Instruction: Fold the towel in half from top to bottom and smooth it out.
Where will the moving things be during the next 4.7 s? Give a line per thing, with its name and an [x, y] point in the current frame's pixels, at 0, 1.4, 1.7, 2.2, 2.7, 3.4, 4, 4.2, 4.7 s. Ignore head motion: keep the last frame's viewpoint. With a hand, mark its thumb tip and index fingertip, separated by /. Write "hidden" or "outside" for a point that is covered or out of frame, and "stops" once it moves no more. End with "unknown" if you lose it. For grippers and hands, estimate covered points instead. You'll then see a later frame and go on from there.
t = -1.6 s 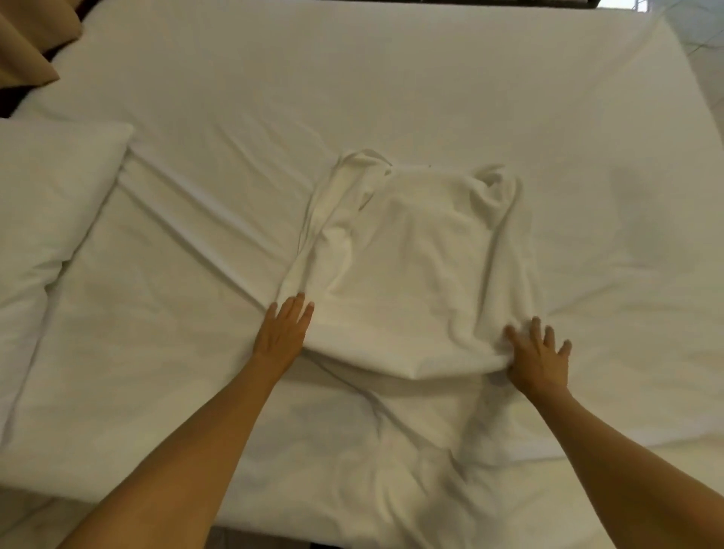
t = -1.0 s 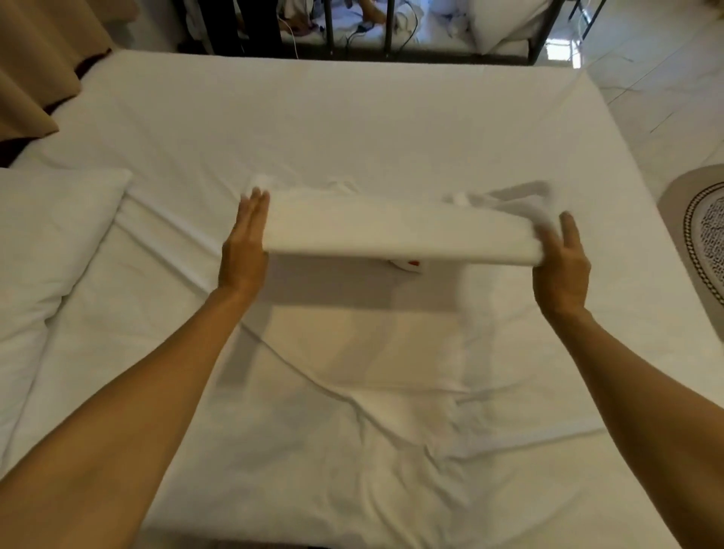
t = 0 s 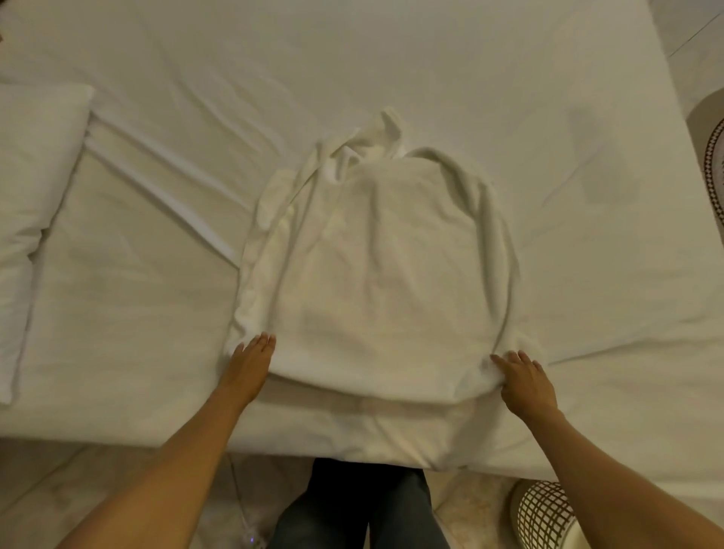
white towel: [380, 272] [381, 186] [379, 186] [383, 185] [386, 180] [386, 257] [389, 252] [391, 256] [398, 265]
left hand: [251, 356]/[269, 327] [329, 165]/[323, 148] [330, 170]/[321, 157] [315, 231]/[321, 211] [279, 224]/[301, 204] [331, 319]/[310, 315] [385, 219]/[382, 184] [392, 203]/[394, 164] [405, 225]/[394, 201]
right hand: [513, 378]/[494, 350] [438, 163]/[440, 147] [439, 170]/[445, 151] [444, 248]/[442, 211] [493, 216]/[483, 209] [460, 307]/[463, 276] [404, 316]/[416, 300] [401, 324]/[421, 317] [396, 304]/[394, 321]

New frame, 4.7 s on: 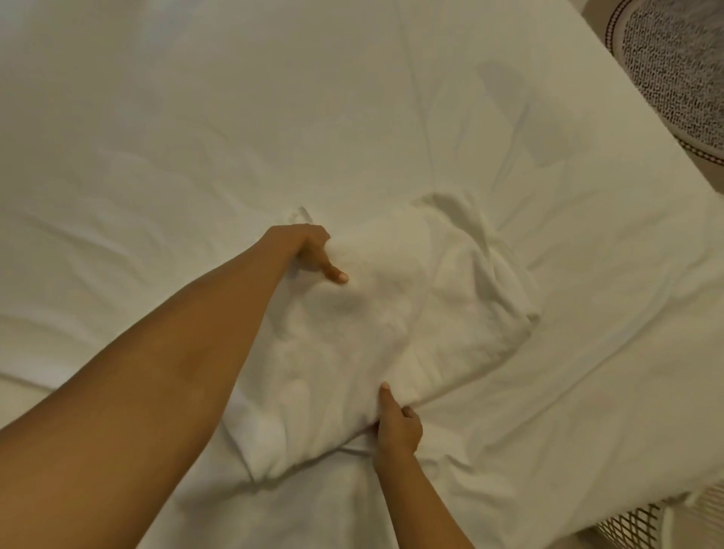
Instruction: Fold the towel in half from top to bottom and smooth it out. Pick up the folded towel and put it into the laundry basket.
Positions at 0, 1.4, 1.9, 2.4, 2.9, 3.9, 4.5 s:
white towel: [362, 334] [212, 201] [262, 271] [264, 233] outside [266, 270] [296, 360]
left hand: [350, 287]/[326, 252] [35, 65]/outside [177, 288]/[161, 224] [148, 211]/[126, 187] outside [267, 375]/[232, 302] [272, 527]/[255, 405]
right hand: [379, 386]/[385, 403] [391, 56]/[374, 46] [360, 221]/[355, 181] [355, 140]/[342, 114] outside [370, 317]/[335, 269] [436, 444]/[387, 392]

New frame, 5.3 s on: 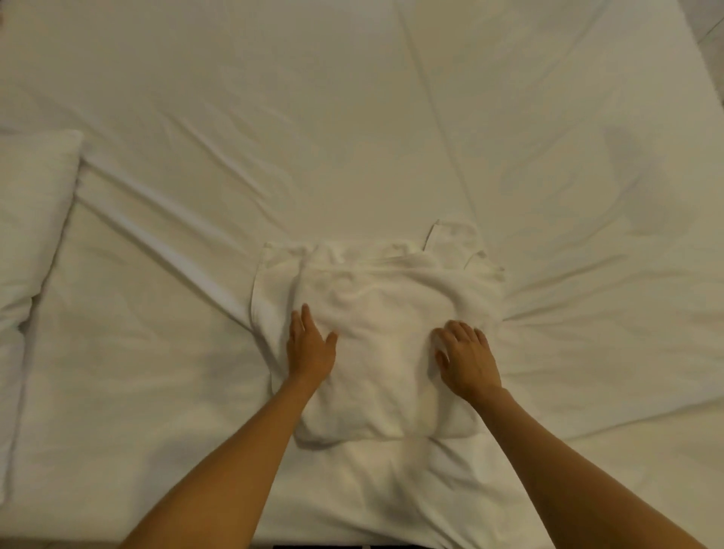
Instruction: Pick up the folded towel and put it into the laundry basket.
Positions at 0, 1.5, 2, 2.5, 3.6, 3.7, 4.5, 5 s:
white towel: [380, 340] [376, 337] [383, 333] [387, 340] [394, 330] [395, 332] [394, 336] [392, 338]
left hand: [338, 329]/[303, 304] [334, 299]/[303, 308] [339, 300]/[329, 303] [302, 270]/[322, 286] [316, 306]/[305, 281] [315, 303]/[303, 282] [366, 297]/[352, 266] [355, 437]/[343, 366]
right hand: [438, 351]/[437, 339] [382, 298]/[368, 295] [388, 287]/[372, 284] [348, 251]/[348, 242] [347, 318]/[356, 288] [347, 315]/[356, 286] [435, 302]/[443, 271] [441, 445]/[438, 376]

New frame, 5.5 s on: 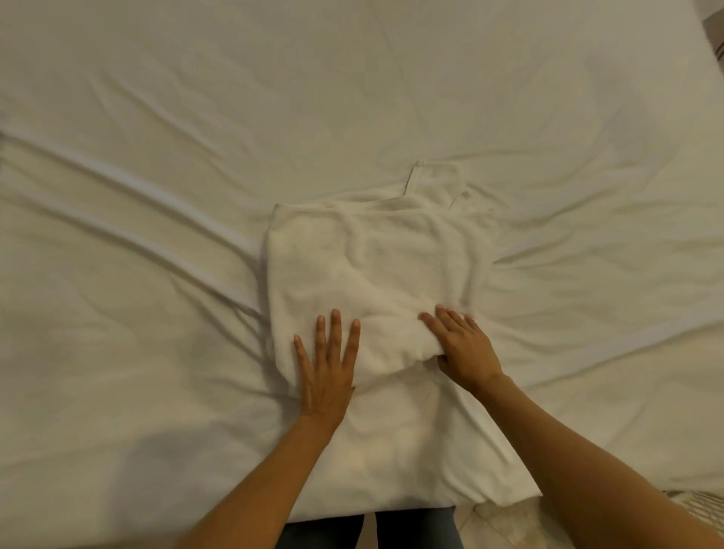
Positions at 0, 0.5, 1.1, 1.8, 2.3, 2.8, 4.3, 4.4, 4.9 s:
white towel: [376, 283] [376, 268] [394, 176] [577, 198] outside outside outside outside outside
left hand: [355, 393]/[345, 324] [325, 336]/[329, 288] [306, 172]/[306, 123] [623, 52]/[534, 65] outside outside outside outside [664, 532]/[641, 525]
right hand: [439, 369]/[427, 324] [447, 327]/[426, 299] [510, 161]/[488, 155] outside outside unknown

